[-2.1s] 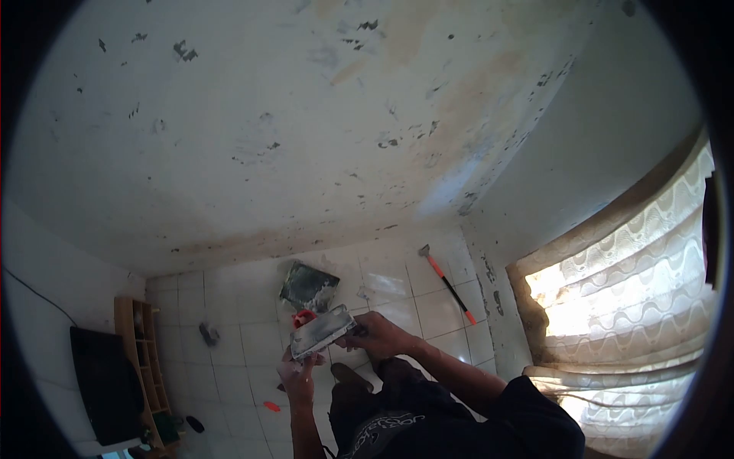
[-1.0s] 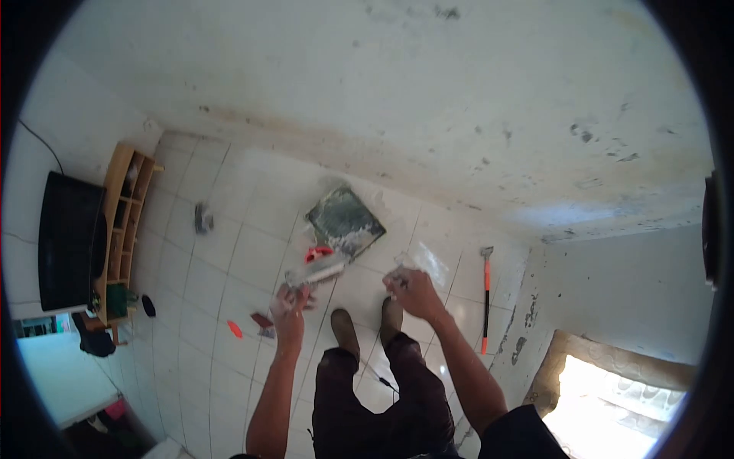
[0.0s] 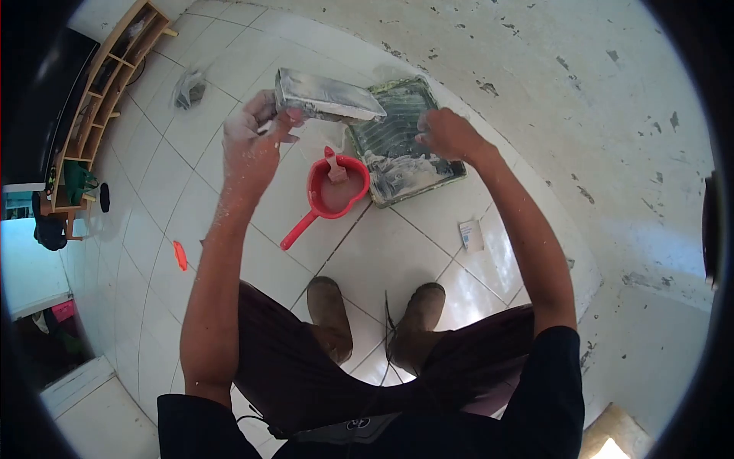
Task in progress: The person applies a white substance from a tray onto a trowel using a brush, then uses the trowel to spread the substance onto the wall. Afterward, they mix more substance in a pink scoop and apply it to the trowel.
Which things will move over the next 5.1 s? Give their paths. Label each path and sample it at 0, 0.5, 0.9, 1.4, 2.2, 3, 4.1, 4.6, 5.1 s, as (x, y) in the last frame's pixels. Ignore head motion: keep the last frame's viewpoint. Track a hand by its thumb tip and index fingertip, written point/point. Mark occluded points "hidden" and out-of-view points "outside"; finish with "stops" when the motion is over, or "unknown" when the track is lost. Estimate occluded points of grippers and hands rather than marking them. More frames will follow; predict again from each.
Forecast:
metal plastering trowel: (327, 98) (315, 89) (310, 86) (337, 81) (363, 79) (378, 85) (386, 87) (392, 88) (382, 87)
paintbrush with red-tipped handle: (335, 168) (335, 168) (320, 166) (345, 176) (383, 171) (392, 177) (397, 174) (406, 172) (395, 157)
small black-handled putty knife: (423, 126) (349, 149) hidden hidden hidden (373, 172) stops
left hand: (295, 104)/(294, 97) (286, 96)/(282, 87) (281, 90)/(279, 85) (309, 82)/(305, 73) (332, 80)/(321, 70) (349, 84)/(340, 73) (364, 82)/(357, 77) (370, 82)/(363, 79) (362, 81)/(355, 78)
right hand: (420, 139)/(427, 132) (344, 166)/(350, 152) (317, 176)/(329, 159) (337, 174)/(349, 170) (383, 163)/(394, 168) (393, 170)/(405, 174) (395, 172)/(406, 175) (409, 172)/(420, 170) (395, 151)/(408, 163)

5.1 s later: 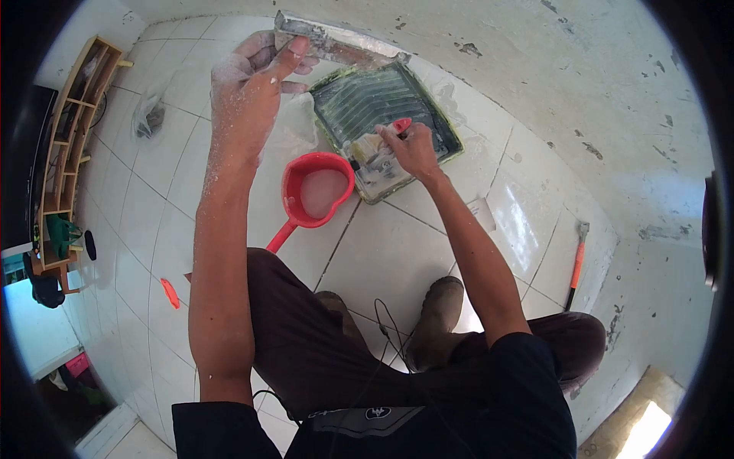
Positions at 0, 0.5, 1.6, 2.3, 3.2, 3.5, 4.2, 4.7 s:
metal plastering trowel: (341, 42) (343, 45) (319, 45) (316, 42) (332, 42) (334, 41) (328, 53) (332, 68)
paintbrush with red-tipped handle: (377, 140) (369, 136) (330, 177) (340, 168) (390, 166) (396, 157) (382, 171) (402, 165)
left hand: (309, 37)/(304, 42) (312, 39)/(303, 45) (290, 44)/(290, 46) (284, 42)/(285, 44) (301, 40)/(298, 44) (303, 39)/(299, 41) (312, 60)/(298, 54) (315, 74)/(301, 70)
right hand: (376, 133)/(394, 144) (373, 127)/(385, 139) (324, 178)/(332, 176) (347, 149)/(359, 156) (391, 159)/(405, 166) (405, 148)/(414, 148) (385, 163)/(398, 169) (405, 157)/(416, 168)

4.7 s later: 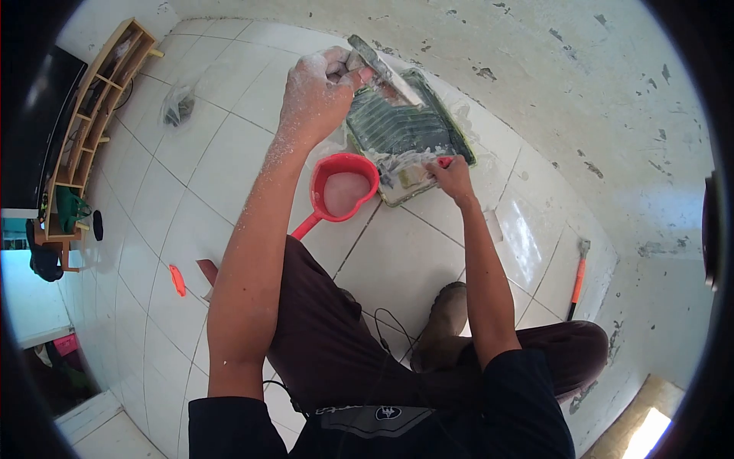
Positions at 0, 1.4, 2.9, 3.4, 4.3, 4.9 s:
metal plastering trowel: (383, 72) (385, 132) (397, 146) (389, 142) (396, 152) (400, 152)
paintbrush with red-tipped handle: (422, 171) (435, 162) (436, 152) (438, 160) stops
left hand: (370, 74)/(355, 70) (376, 120)/(371, 120) (373, 141)/(379, 137) (363, 138)/(369, 135) (372, 142)/(379, 141) (374, 140)/(377, 140)
right hand: (426, 164)/(435, 175) (448, 157)/(445, 167) (464, 157)/(455, 161) (462, 159)/(455, 164) (459, 167)/(452, 172) (463, 165)/(456, 170)

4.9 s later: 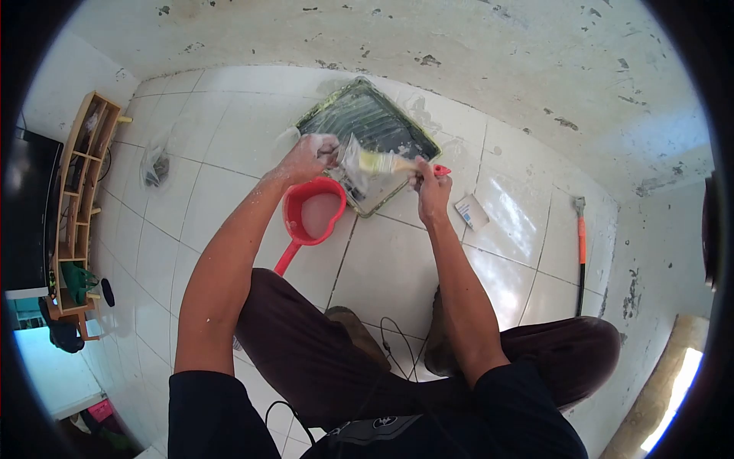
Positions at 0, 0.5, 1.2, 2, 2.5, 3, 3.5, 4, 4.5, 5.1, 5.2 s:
metal plastering trowel: (354, 164) (340, 156) (333, 156) (344, 164) (345, 162) (346, 168) (343, 169) (348, 163) (350, 170) (348, 164) (348, 160)
paintbrush with red-tipped handle: (397, 165) (341, 194) (324, 201) (399, 161) (395, 171) (389, 162) (388, 182) (399, 167) (385, 152) (397, 163) (400, 158)
left hand: (327, 159)/(330, 158) (321, 158)/(325, 150) (314, 159)/(315, 153) (322, 164)/(325, 161) (320, 160)/(322, 159) (322, 165)/(324, 164) (325, 168)/(327, 165) (326, 162)/(330, 161) (321, 165)/(332, 161) (320, 162)/(328, 159) (319, 161)/(326, 157)
right hand: (421, 158)/(416, 166) (350, 184)/(353, 190) (323, 193)/(332, 200) (423, 158)/(417, 163) (416, 162)/(410, 172) (415, 160)/(409, 168) (410, 175)/(405, 182) (419, 163)/(412, 169) (395, 150)/(390, 155) (404, 157)/(400, 162) (416, 155)/(408, 159)

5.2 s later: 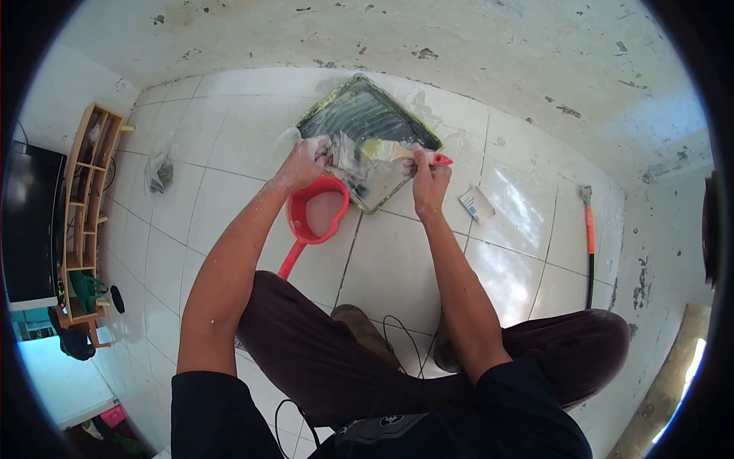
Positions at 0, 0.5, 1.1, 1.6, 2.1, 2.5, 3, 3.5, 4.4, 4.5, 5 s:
metal plastering trowel: (349, 157) (348, 156) (340, 143) (331, 149) (337, 149) (361, 156) (351, 153) (358, 165) (343, 153) (343, 152) (347, 157)
paintbrush with red-tipped handle: (400, 153) (399, 158) (353, 185) (316, 215) (355, 177) (391, 148) (401, 153) (388, 151) (396, 177) (401, 171) (400, 157)
left hand: (320, 160)/(327, 155) (323, 158)/(327, 154) (318, 151)/(321, 147) (311, 158)/(315, 151) (319, 155)/(321, 144) (335, 158)/(341, 152) (328, 156)/(336, 150) (334, 162)/(346, 154) (323, 152)/(333, 145) stops
right hand: (417, 149)/(409, 154) (418, 151)/(412, 159) (359, 176)/(360, 183) (311, 214)/(320, 214) (360, 166)/(364, 177) (412, 141)/(408, 147) (422, 147)/(415, 150) (412, 142)/(405, 146) (416, 171)/(411, 175) (420, 166)/(414, 171) (420, 155)/(415, 161)

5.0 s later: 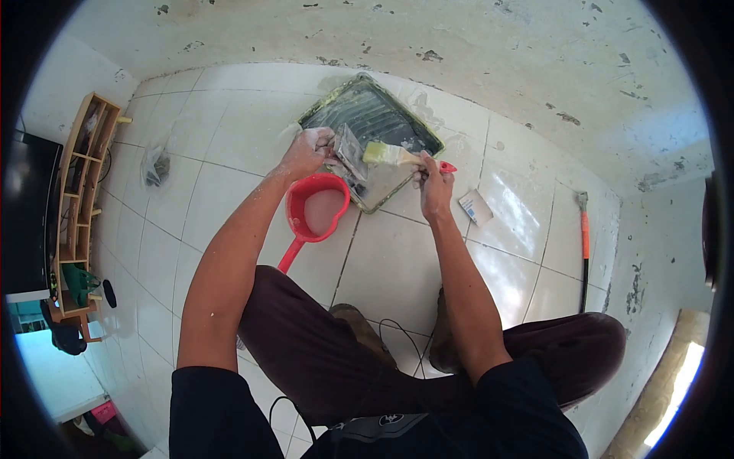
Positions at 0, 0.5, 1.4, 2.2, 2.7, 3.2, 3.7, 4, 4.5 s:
metal plastering trowel: (350, 155) (361, 160) (347, 145) (352, 152) (353, 147) (352, 125) (344, 126) stops
paintbrush with red-tipped handle: (403, 157) (396, 150) (399, 145) (402, 159) (407, 162) (404, 163) (404, 146) (359, 151) (330, 185)
left hand: (330, 151)/(339, 145) (339, 152)/(344, 149) (335, 134)/(334, 138) (328, 151)/(339, 143) (336, 147)/(339, 140) (345, 113)/(329, 118) (328, 101)/(323, 107) (266, 127)/(261, 132) (310, 235)/(301, 245)
right hand: (423, 156)/(417, 162) (420, 150)/(415, 152) (422, 147)/(412, 148) (421, 154)/(415, 158) (426, 155)/(422, 163) (407, 157)/(410, 159) (407, 139)/(414, 149) (372, 136)/(374, 148) (327, 178)/(340, 179)

